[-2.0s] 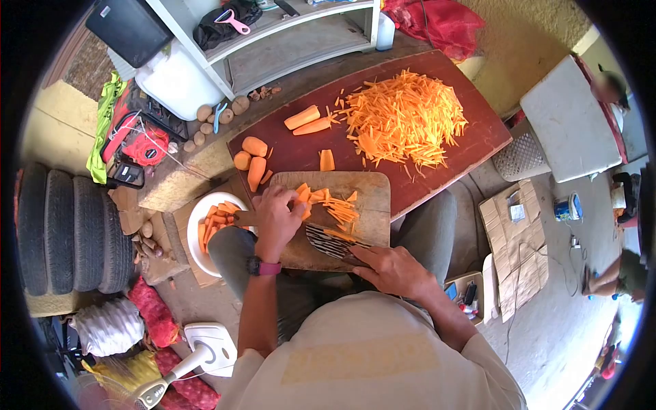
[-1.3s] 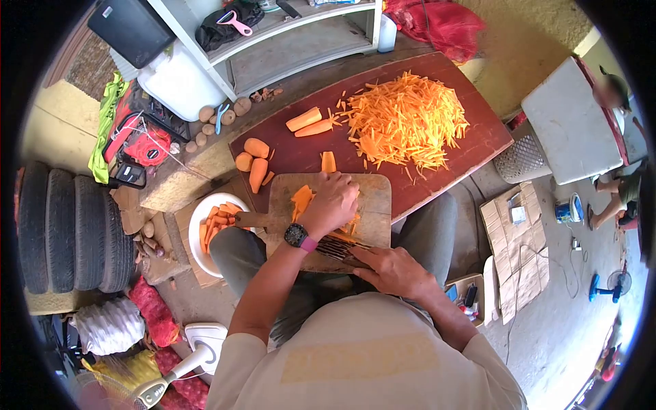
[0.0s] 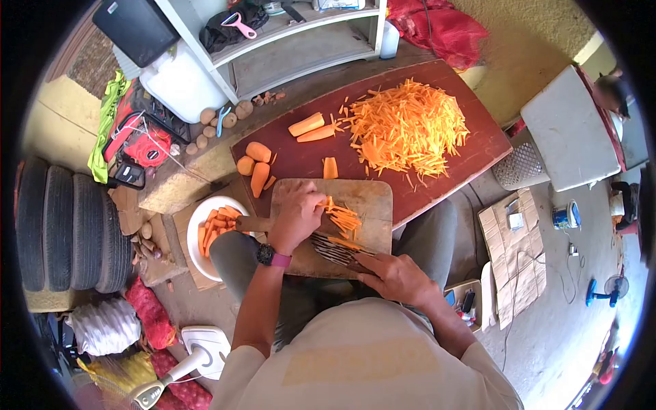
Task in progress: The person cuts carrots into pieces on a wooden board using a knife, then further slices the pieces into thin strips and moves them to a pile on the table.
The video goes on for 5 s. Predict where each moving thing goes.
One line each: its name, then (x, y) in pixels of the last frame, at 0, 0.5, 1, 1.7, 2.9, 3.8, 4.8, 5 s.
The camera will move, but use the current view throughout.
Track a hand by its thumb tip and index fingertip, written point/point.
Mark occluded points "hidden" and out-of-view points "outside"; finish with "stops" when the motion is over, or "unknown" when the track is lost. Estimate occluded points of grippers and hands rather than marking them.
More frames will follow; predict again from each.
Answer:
kitchen knife: (337, 250) (339, 251) (337, 252) (339, 253) (339, 250) (346, 243) (359, 236) (360, 240)
flat carrot slab: (330, 168) (330, 168) (330, 168) (330, 168) (330, 168) (306, 161) hidden hidden
left hand: (321, 205)/(323, 201) (325, 211)/(336, 198) (324, 206)/(327, 199) (329, 211)/(322, 210) (322, 190)/(321, 180) (315, 168)/(310, 164) (349, 213)/(344, 190) (354, 211)/(350, 188)
right hand: (361, 279)/(359, 257) (360, 279)/(359, 257) (359, 280)/(357, 257) (360, 280)/(358, 256) (361, 280)/(360, 259) (372, 270)/(371, 252) (375, 259)/(371, 242) (378, 262)/(372, 247)

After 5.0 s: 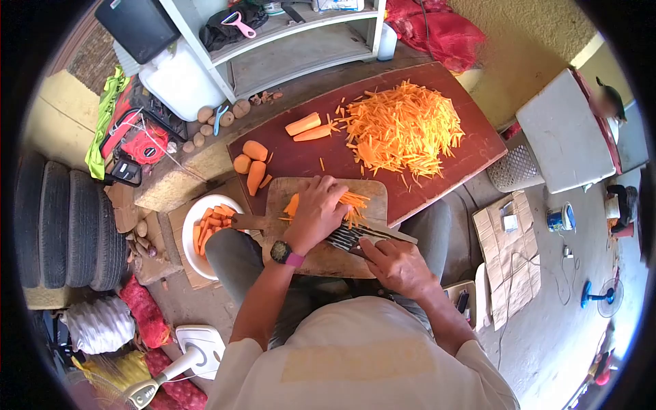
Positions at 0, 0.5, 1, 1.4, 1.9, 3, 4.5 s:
bunch of carrot slices: (292, 206) (292, 206) (292, 206) (292, 206) (292, 206) (309, 204) (303, 208)
left hand: (349, 210)/(346, 187) (354, 211)/(349, 189) (351, 207)/(345, 191) (345, 221)/(346, 216) (338, 218)/(339, 216) (317, 205)/(316, 196) (310, 233)/(304, 218)

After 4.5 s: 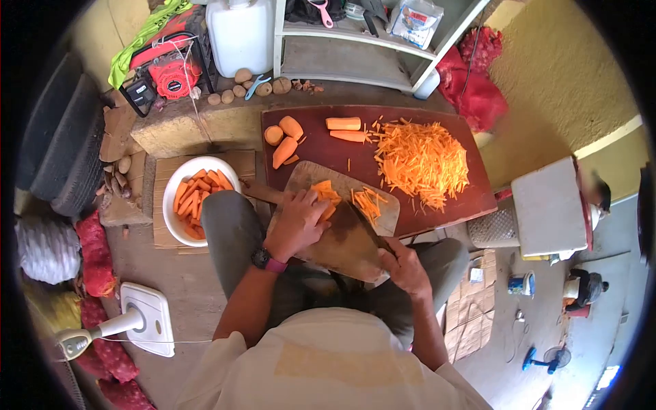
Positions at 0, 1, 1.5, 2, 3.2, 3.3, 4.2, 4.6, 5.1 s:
left hand: (326, 222)/(327, 205) (340, 243)/(348, 227) (353, 233)/(363, 219) (354, 237)/(368, 220) (348, 237)/(360, 228) (347, 236)/(358, 227) stops
right hand: (380, 252)/(379, 240) (378, 253)/(378, 242) (377, 256)/(380, 237) (379, 267)/(384, 241) (373, 255)/(377, 233) (377, 260)/(381, 239) (370, 258)/(375, 237) (372, 264)/(377, 244) (367, 259)/(371, 239)

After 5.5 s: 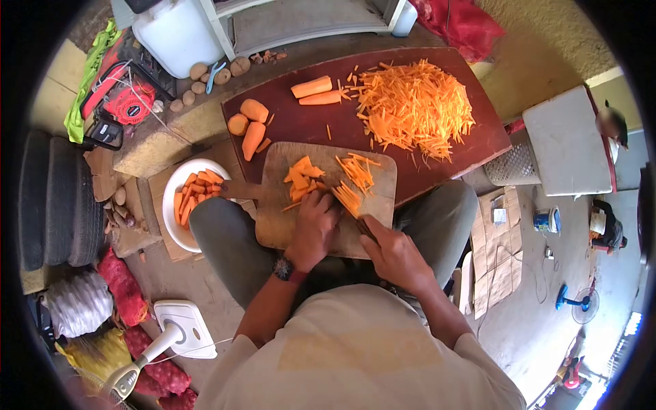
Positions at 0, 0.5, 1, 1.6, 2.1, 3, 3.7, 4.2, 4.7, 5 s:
kitchen knife: (348, 208) (350, 214) (345, 207) (345, 209) (364, 208) (359, 228) (371, 190) (362, 198) (356, 201) (361, 196)
bunch of carrot slices: (303, 177) (303, 177) (303, 177) (303, 177) (303, 177) (303, 177) (303, 177) (305, 172) (313, 175) (346, 195)
left hand: (334, 220)/(345, 206) (335, 220)/(342, 208) (338, 218)/(343, 207) (339, 222)/(340, 209) (333, 215)/(336, 207) (321, 201)/(322, 187) (324, 202)/(323, 188) (309, 197)/(304, 181) (313, 185)/(309, 164) (335, 207)/(341, 196)
right hand: (366, 241)/(365, 219) (366, 248)/(368, 227) (364, 241)/(363, 221) (362, 240)/(363, 222) (381, 239)/(381, 221) (382, 254)/(379, 237) (388, 222)/(386, 202) (380, 228)/(378, 212) (373, 231)/(372, 214) (379, 228)/(377, 214)

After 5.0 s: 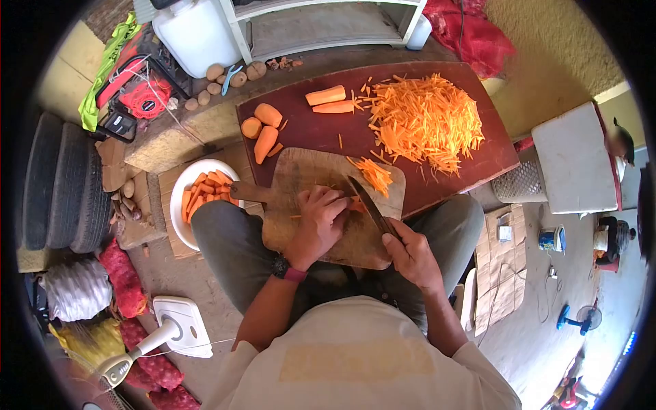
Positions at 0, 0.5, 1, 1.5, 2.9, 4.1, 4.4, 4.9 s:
kitchen knife: (369, 205) (371, 221) (376, 216) (366, 199) (365, 215) (358, 212) (358, 214) (364, 226)
bunch of carrot slices: (354, 204) (353, 212) (354, 214) (340, 208) (325, 206) (322, 204) stops
left hand: (342, 215)/(349, 204) (342, 218)/(348, 207) (343, 228)/(349, 207) (343, 228)/(350, 212) (352, 226)/(358, 212) (345, 229)/(354, 214) stops
right hand: (385, 237)/(383, 224) (387, 250)/(385, 237) (393, 252)/(392, 238) (380, 234)/(377, 221) (380, 248)/(384, 237) (371, 241)/(372, 228) (374, 246)/(376, 233) (377, 251)/(378, 237)

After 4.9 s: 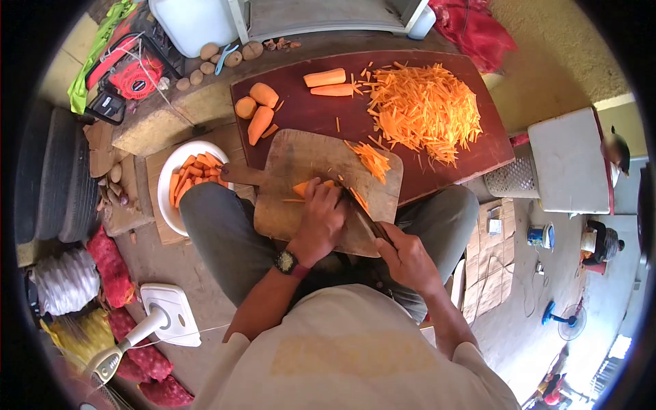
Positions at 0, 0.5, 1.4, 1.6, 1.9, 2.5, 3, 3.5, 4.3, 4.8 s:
kitchen knife: (362, 213) (362, 215) (372, 189) (373, 186) (360, 202) (356, 198) (352, 192) (355, 190) (353, 193) (360, 212)
bunch of carrot slices: (314, 188) (315, 187) (330, 185) (329, 185) (333, 185) hidden hidden hidden hidden (326, 202)
left hand: (342, 217)/(346, 201) (341, 217)/(343, 201) (331, 200)/(332, 195) (330, 198)/(329, 191) (330, 195)/(330, 182) (336, 191)/(338, 179) (338, 196)/(340, 180) (336, 195)/(338, 181) (337, 190)/(338, 177) (315, 182)/(314, 176)
right hand: (376, 239)/(376, 225) (378, 243)/(377, 229) (394, 217)/(391, 210) (389, 217)/(387, 206) (379, 232)/(375, 224) (372, 229)/(372, 221) (364, 225)/(369, 215) (373, 220)/(373, 209) (370, 224)/(372, 212) (383, 243)/(380, 232)

